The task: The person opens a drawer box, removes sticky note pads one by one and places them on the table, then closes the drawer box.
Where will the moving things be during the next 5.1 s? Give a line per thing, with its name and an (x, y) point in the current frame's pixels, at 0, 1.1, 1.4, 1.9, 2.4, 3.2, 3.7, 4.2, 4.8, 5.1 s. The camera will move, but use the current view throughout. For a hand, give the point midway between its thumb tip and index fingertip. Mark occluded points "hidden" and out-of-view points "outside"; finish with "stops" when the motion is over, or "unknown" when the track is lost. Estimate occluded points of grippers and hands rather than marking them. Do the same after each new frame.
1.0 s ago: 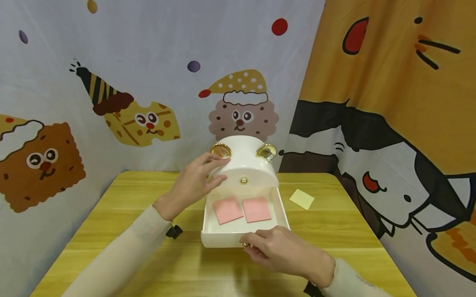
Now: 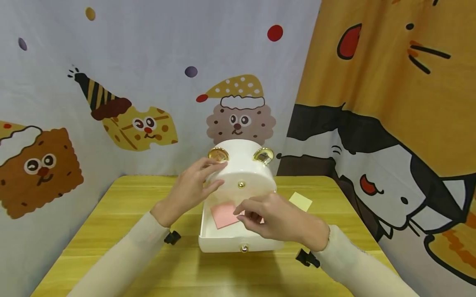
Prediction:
right hand: (239, 220) (229, 203) (227, 207) (223, 217) (228, 215) (224, 221) stops

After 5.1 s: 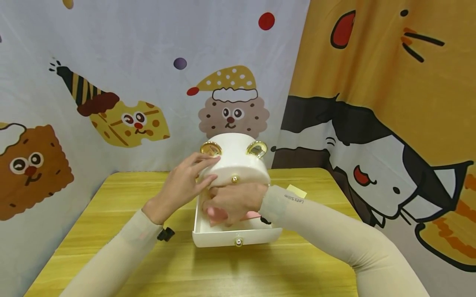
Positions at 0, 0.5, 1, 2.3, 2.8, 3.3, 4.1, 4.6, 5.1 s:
pink sticky note pad: (218, 213) (218, 212) (219, 212) (222, 206) (224, 205) (226, 203) (230, 202) (231, 200) (234, 198)
right hand: (218, 219) (217, 220) (216, 218) (219, 211) (220, 209) (222, 207) (227, 206) stops

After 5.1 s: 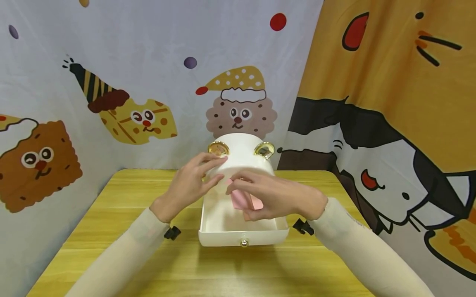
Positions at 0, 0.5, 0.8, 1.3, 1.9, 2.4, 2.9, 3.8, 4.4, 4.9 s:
pink sticky note pad: (242, 199) (248, 198) (253, 196) (263, 195) (272, 193) (277, 192) (281, 191) (286, 190) (290, 191) (292, 194)
right hand: (237, 206) (241, 206) (249, 201) (260, 199) (270, 198) (276, 196) (279, 195) (286, 192) (289, 192) (290, 196)

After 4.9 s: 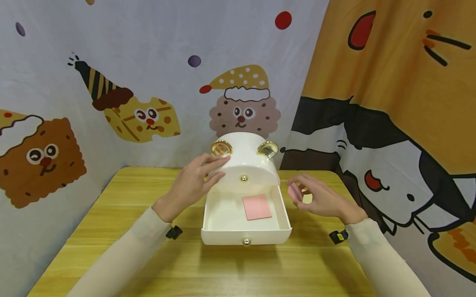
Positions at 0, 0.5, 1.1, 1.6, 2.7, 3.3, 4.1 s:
pink sticky note pad: (295, 194) (295, 199) (295, 202) (296, 205) (292, 208) stops
right hand: (293, 196) (293, 201) (292, 205) (292, 208) (286, 213) (286, 212) (290, 210)

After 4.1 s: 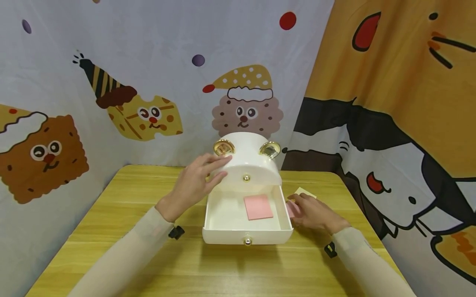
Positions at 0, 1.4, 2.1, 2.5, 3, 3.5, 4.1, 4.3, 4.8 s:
right hand: (291, 211) (294, 199) (293, 195) (293, 193) (291, 191) (287, 192) (279, 192) (276, 193) (268, 193)

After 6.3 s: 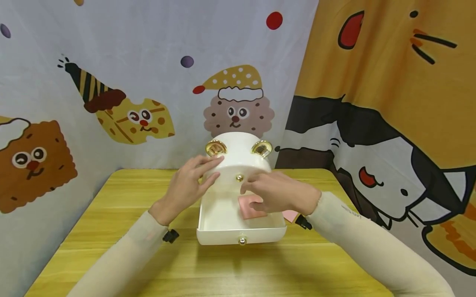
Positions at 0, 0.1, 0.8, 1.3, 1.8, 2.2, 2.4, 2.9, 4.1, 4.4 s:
pink sticky note pad: (252, 206) (252, 206) (252, 206) (252, 206) (252, 206) (252, 206) (252, 206) (249, 213) (241, 212) (240, 211)
right hand: (249, 202) (248, 202) (241, 207) (238, 206) (241, 208) (244, 210) (244, 210) (243, 213) (242, 218) (242, 216)

